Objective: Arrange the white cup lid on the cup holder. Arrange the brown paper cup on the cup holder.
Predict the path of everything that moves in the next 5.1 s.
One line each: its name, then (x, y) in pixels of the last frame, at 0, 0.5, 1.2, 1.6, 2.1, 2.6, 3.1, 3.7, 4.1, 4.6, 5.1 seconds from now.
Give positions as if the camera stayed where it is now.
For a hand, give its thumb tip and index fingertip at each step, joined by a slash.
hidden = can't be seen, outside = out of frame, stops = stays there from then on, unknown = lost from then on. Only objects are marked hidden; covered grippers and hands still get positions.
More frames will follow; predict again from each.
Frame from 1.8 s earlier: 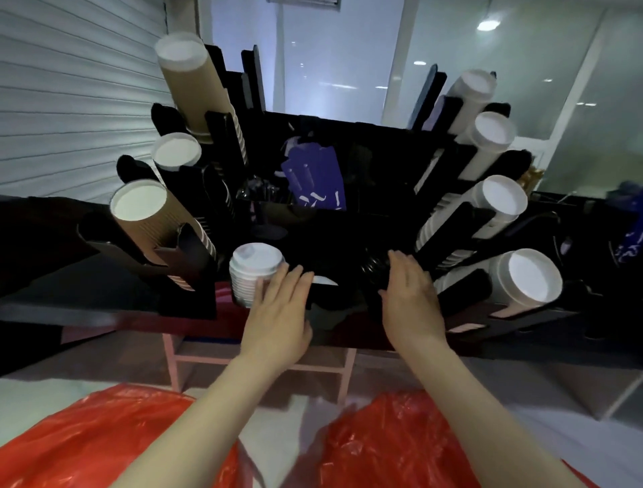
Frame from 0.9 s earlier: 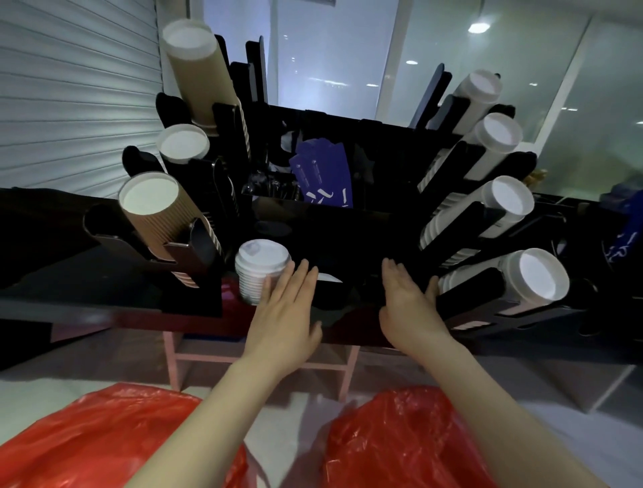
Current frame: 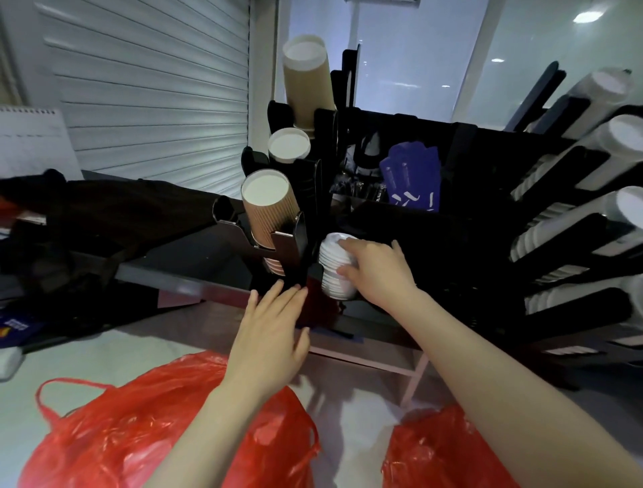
small stack of white cup lids: (339, 252) (370, 219) (402, 263) (396, 271) (391, 272) (396, 270) (396, 270) (396, 270) hidden hidden hidden
short stack of brown paper cups: (307, 73) (307, 73) (307, 73) (307, 73) (307, 73) (307, 73) (307, 73) (307, 73) (314, 96) stops
left hand: (308, 325)/(308, 281) (312, 326)/(314, 283) (334, 321)/(342, 271) (335, 323)/(343, 276) (349, 305)/(356, 259) (357, 302)/(362, 249) (342, 244)/(359, 191) (261, 76)/(263, 63) (289, 110)/(295, 122) (292, 114)/(295, 125) (287, 111)/(283, 118)
right hand: (340, 265)/(338, 237) (373, 242)/(381, 208) (404, 277)/(405, 251) (398, 280)/(399, 263) (389, 260)/(408, 278) (398, 303)/(400, 280) (374, 247)/(372, 223) (335, 96)/(336, 80) (339, 133)/(339, 127) (336, 132)/(336, 127) (335, 126)/(338, 128)

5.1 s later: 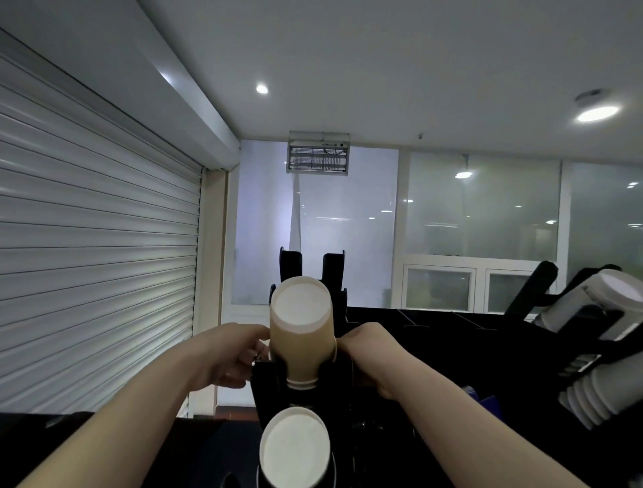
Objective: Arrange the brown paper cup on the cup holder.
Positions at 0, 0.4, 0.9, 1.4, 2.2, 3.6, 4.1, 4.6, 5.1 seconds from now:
short stack of brown paper cups: (302, 325) (305, 326) (295, 311) (329, 238) (324, 246) (311, 292) stops
short stack of brown paper cups: hidden hidden hidden (307, 342) (307, 342) (307, 342) (313, 340) (318, 327) (320, 312)
left hand: (269, 340)/(266, 356) (278, 333)/(272, 358) (277, 315)/(291, 326) (278, 239)/(304, 241) (324, 314)/(284, 254) (281, 325)/(292, 369) (290, 311)/(287, 360) (294, 298)/(290, 351) (298, 289)/(291, 350)
right hand: (335, 351)/(341, 358) (335, 354)/(341, 352) (328, 318)/(338, 324) (350, 291)/(345, 255) (317, 248)/(346, 201) (331, 342)/(331, 362) (336, 352)/(340, 364) (339, 335)/(338, 346) (336, 318)/(326, 334)

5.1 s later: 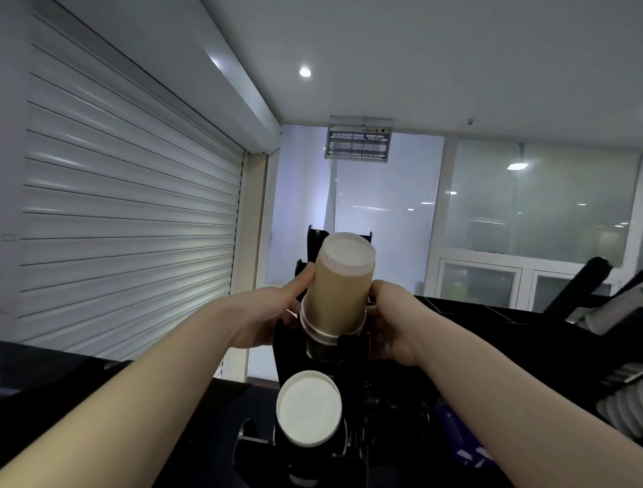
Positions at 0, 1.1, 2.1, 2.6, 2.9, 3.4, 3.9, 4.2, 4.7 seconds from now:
short stack of brown paper cups: (340, 287) (350, 216) (330, 264) stops
left hand: (320, 262)/(311, 323) (365, 304)/(306, 240) (359, 308)/(303, 239) (313, 326)/(303, 261) (303, 411)/(305, 312) outside/(320, 482) outside/(308, 439) outside/(313, 446) outside
right hand: (356, 296)/(345, 310) (343, 236)/(371, 165) (344, 264)/(330, 255) (332, 305)/(332, 259) (338, 444)/(325, 372) outside outside outside outside

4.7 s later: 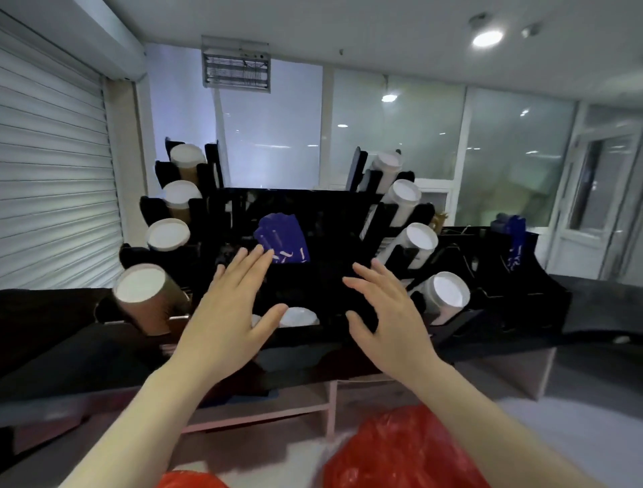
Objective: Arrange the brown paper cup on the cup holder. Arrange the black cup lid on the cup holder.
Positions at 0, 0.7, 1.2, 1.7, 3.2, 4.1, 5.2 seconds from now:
left hand: (284, 302)/(274, 244) (512, 284)/(500, 243) (519, 296)/(505, 261) (499, 315)/(491, 286) (486, 366)/(471, 329) (493, 359)/(480, 321) (462, 311)/(458, 300)
right hand: (348, 309)/(344, 277) (514, 305)/(503, 282) (556, 296)/(547, 277) (544, 309)/(535, 291) (461, 315)/(457, 309) (463, 319)/(454, 302) (539, 285)/(528, 272)

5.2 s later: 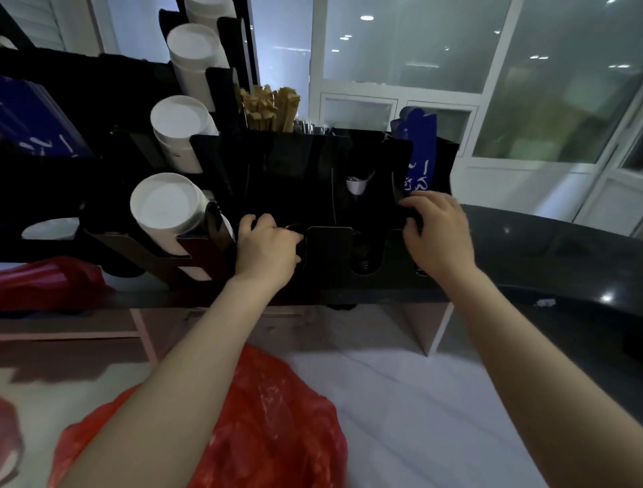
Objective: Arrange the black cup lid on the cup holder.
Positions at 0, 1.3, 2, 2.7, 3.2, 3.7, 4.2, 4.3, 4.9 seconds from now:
stack of black cup lids: (286, 241) (293, 223) (368, 221) (362, 251) stops
left hand: (297, 246)/(302, 232) (289, 233)/(291, 208) (365, 233)/(374, 203) (363, 254)/(372, 236) (333, 276)/(333, 223) (166, 365)/(177, 319) outside/(20, 446) outside/(11, 464) (71, 440)/(97, 379)
right hand: (411, 219)/(404, 200) (422, 261)/(420, 237) (420, 258)/(416, 236) (421, 259)/(417, 236) (412, 248)/(414, 214) (262, 332)/(255, 304) outside/(146, 452) outside/(141, 469) (211, 421)/(223, 379)

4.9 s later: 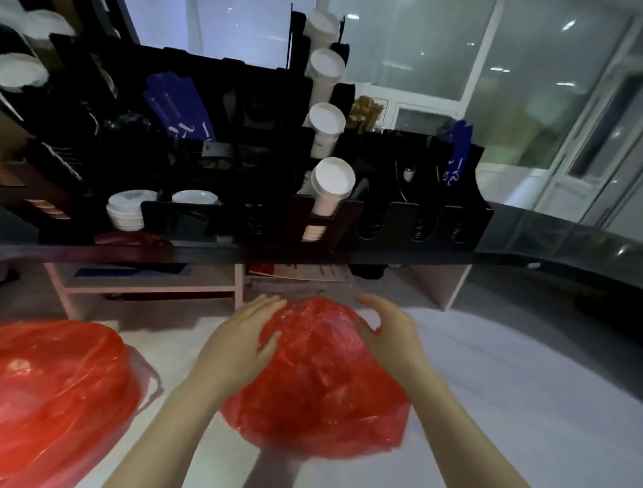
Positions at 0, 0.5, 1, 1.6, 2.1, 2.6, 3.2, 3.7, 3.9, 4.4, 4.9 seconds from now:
stack of black cup lids: hidden hidden hidden hidden (463, 213) (461, 217) (460, 195) (431, 183) (419, 191) (419, 211) (420, 214)
left hand: (281, 325)/(289, 289) (364, 264)/(368, 238) (342, 266)/(344, 242) (353, 264)/(353, 242) (370, 226)/(378, 200) (369, 227)/(367, 217) (367, 227)/(363, 222) (372, 227)/(368, 224) (373, 227)/(368, 222) (374, 224)/(373, 204) (391, 223)/(402, 185)
right hand: (355, 320)/(355, 296) (405, 210)/(400, 190) (372, 220)/(376, 215) (390, 182)/(386, 182) (465, 207)/(448, 200) (456, 236)/(441, 203) (465, 215)/(451, 177) (432, 205)/(425, 160) (418, 213)/(410, 171) (416, 222)/(403, 188) (415, 226)/(405, 195)

